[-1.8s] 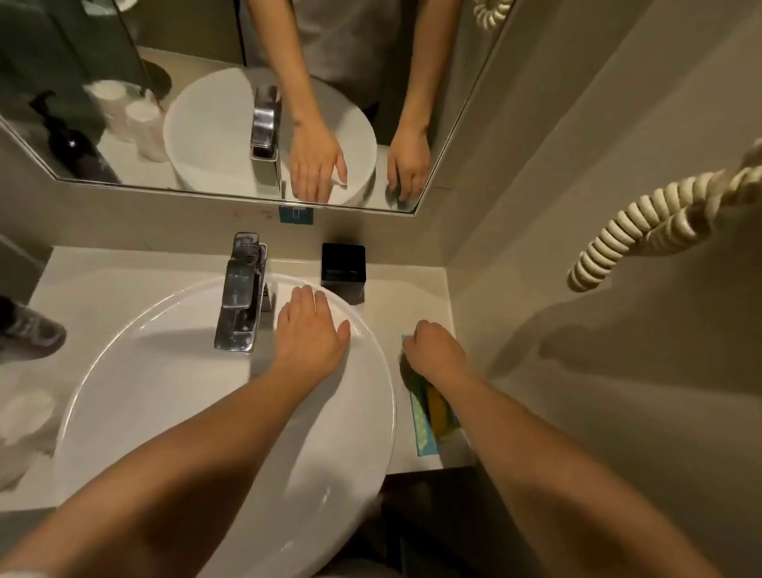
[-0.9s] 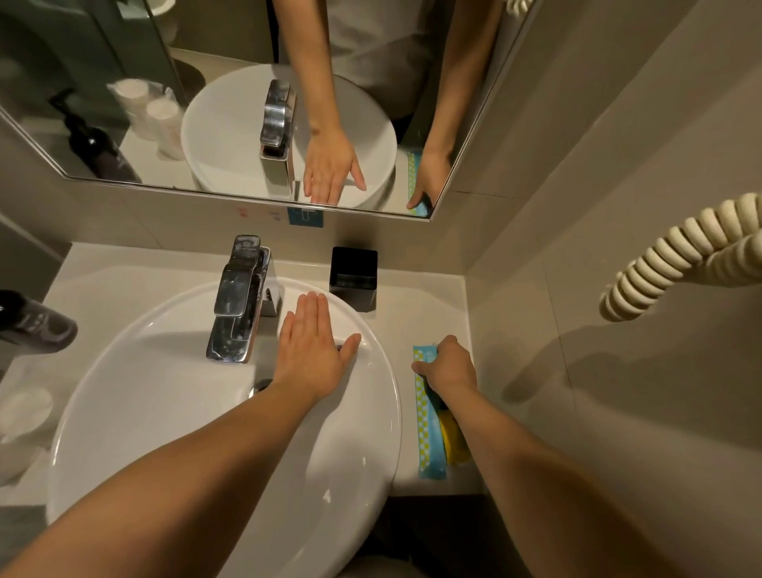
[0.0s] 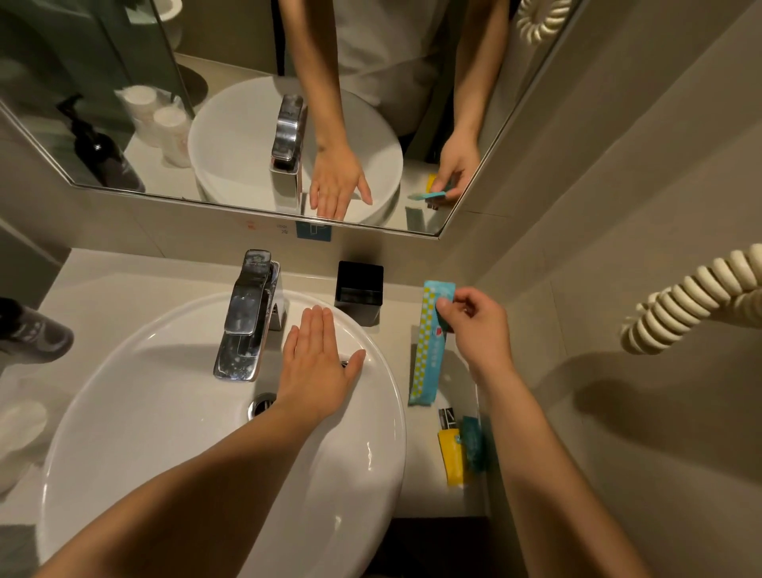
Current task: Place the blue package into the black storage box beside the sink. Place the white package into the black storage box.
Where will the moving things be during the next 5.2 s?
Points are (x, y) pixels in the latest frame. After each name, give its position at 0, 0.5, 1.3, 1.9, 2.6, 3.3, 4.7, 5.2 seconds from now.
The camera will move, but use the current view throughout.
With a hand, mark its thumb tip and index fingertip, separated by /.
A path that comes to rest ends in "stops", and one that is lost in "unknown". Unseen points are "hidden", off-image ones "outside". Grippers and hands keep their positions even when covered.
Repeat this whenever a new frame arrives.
long blue package with yellow dots: (430, 343) (382, 213) (352, 260) stops
white package with black label: (446, 417) (446, 417) hidden hidden (440, 410) (445, 391) (372, 260) (370, 260)
right hand: (441, 301)/(439, 301) (399, 186)/(394, 178) (368, 238)/(364, 233) (367, 263)/(367, 253) (436, 384)/(455, 382) (449, 364)/(455, 378) (386, 260)/(381, 257) (382, 258)/(378, 254)

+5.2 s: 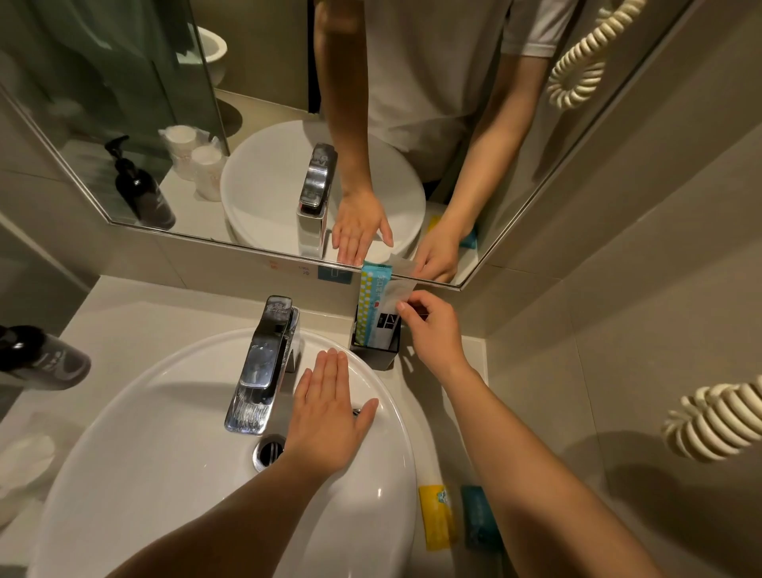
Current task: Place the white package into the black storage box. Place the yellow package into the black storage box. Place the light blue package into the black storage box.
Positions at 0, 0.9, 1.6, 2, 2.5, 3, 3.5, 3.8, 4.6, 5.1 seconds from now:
small yellow package: (436, 516) (436, 516) (441, 530) (441, 406) (387, 314) (375, 333) stops
small light blue package: (480, 518) (480, 518) (480, 518) (480, 518) (480, 518) (480, 518) (480, 518) (480, 518) (472, 500) (456, 524)
right hand: (401, 305)/(397, 300) (442, 453)/(455, 455) (443, 480)/(447, 488) (458, 377)/(452, 384) (410, 303)/(405, 308) (395, 323)/(391, 325) (391, 330)/(392, 329) (392, 330)/(393, 329) (458, 485)/(489, 478) (454, 513)/(476, 493)

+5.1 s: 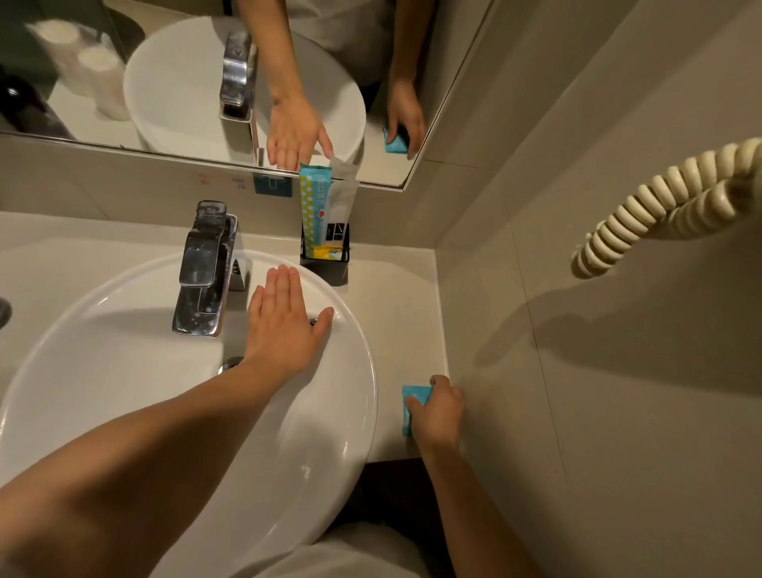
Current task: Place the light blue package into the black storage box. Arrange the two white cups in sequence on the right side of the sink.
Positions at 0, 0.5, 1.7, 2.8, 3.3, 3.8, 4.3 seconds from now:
small light blue package: (416, 406) (407, 388) (323, 243) (322, 255) (326, 257) hidden hidden
left hand: (326, 307)/(289, 270) (327, 307)/(289, 269) (325, 306)/(288, 267) (325, 306)/(287, 268) (328, 304)/(291, 265) (345, 307)/(323, 245) (358, 369)/(344, 287)
right hand: (413, 398)/(431, 381) (422, 364)/(419, 373) (337, 231)/(335, 237) (338, 249)/(338, 250) (345, 271)/(353, 249) (346, 318)/(373, 260) (350, 381)/(393, 308)

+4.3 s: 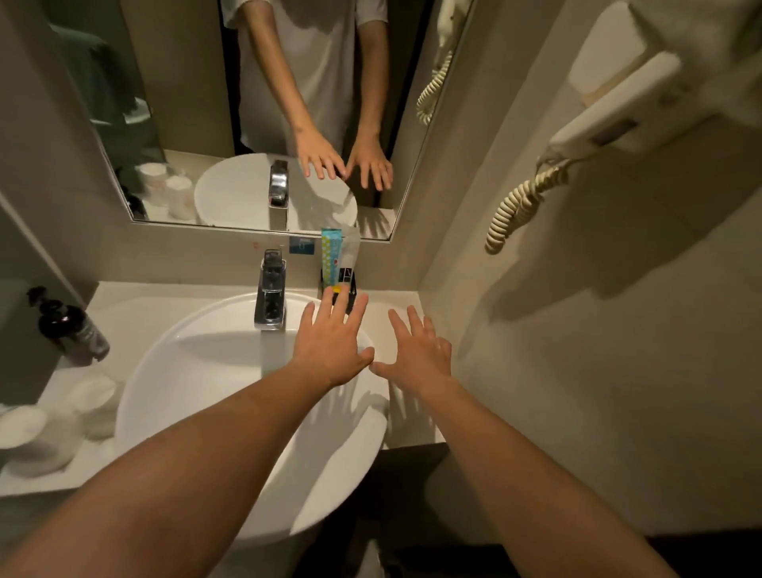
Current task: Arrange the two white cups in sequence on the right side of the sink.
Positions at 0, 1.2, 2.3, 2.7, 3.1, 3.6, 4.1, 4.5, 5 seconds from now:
white cup in plastic wrap: (98, 405) (98, 405) (98, 405) (98, 405) (104, 396) (108, 399) (100, 380) (97, 341) (272, 305)
left hand: (375, 343)/(362, 290) (234, 454)/(210, 383) (45, 504)/outside (24, 467)/outside (74, 428)/(52, 381) (86, 409)/(77, 387) (80, 393)/(69, 359) (74, 363)/(73, 322) (267, 322)/(267, 279)
right hand: (370, 361)/(394, 309) (241, 454)/(261, 371) (101, 460)/(97, 382) (67, 441)/(74, 373) (82, 426)/(109, 371) (83, 416)/(104, 382) (79, 395)/(97, 359) (87, 357)/(94, 320) (276, 320)/(273, 282)

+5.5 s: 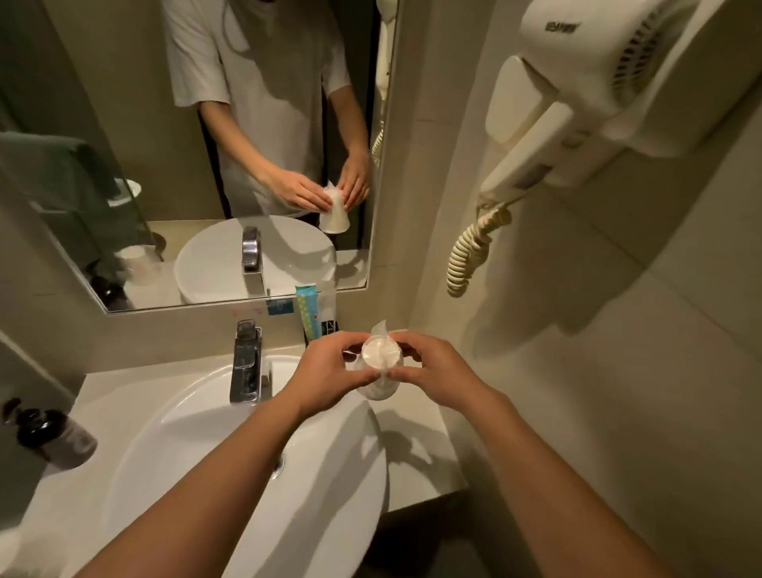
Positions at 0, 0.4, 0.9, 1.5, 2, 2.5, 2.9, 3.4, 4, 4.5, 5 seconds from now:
white cup in plastic wrap: (380, 362) (390, 342) (392, 337) (390, 345) stops
left hand: (379, 376)/(382, 340) (389, 349)/(392, 323) (390, 339)/(389, 319) (388, 345)/(385, 325) (388, 344)/(383, 325) (385, 347)/(374, 320) (378, 385)/(373, 352) (324, 477)/(305, 427) (109, 568)/(64, 523) outside outside
right hand: (387, 374)/(384, 341) (395, 350)/(392, 323) (400, 343)/(395, 318) (396, 348)/(390, 327) (396, 348)/(393, 329) (402, 350)/(408, 329) (398, 380)/(405, 344) (353, 465)/(353, 407) (164, 541)/(158, 469) outside/(23, 515) (54, 541)/(33, 509)

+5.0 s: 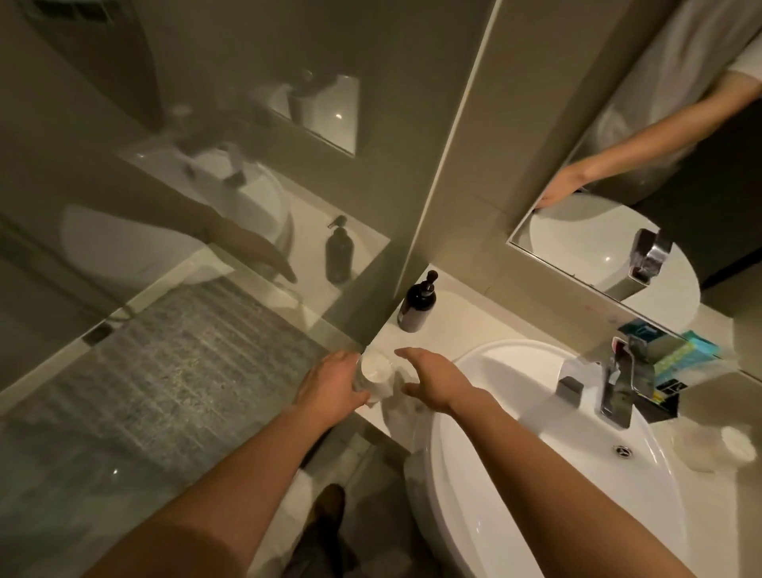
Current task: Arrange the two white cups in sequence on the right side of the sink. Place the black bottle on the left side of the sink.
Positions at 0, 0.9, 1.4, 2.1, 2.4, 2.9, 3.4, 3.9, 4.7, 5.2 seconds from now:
white cup in plastic wrap: (376, 373) (386, 355) (521, 396) outside outside (739, 503) (715, 491) (712, 488) stops
left hand: (370, 392)/(362, 364) (376, 374)/(379, 337) (510, 414)/(528, 377) outside outside (733, 506)/(757, 497) (715, 494)/(729, 483) (709, 488)/(715, 477) (718, 487)/(711, 448) (738, 570)/(754, 488)
right hand: (401, 385)/(395, 351) (394, 370)/(391, 342) (545, 425)/(542, 385) outside outside (761, 534)/(761, 503) (739, 520)/(739, 491) (734, 511)/(734, 484) outside outside

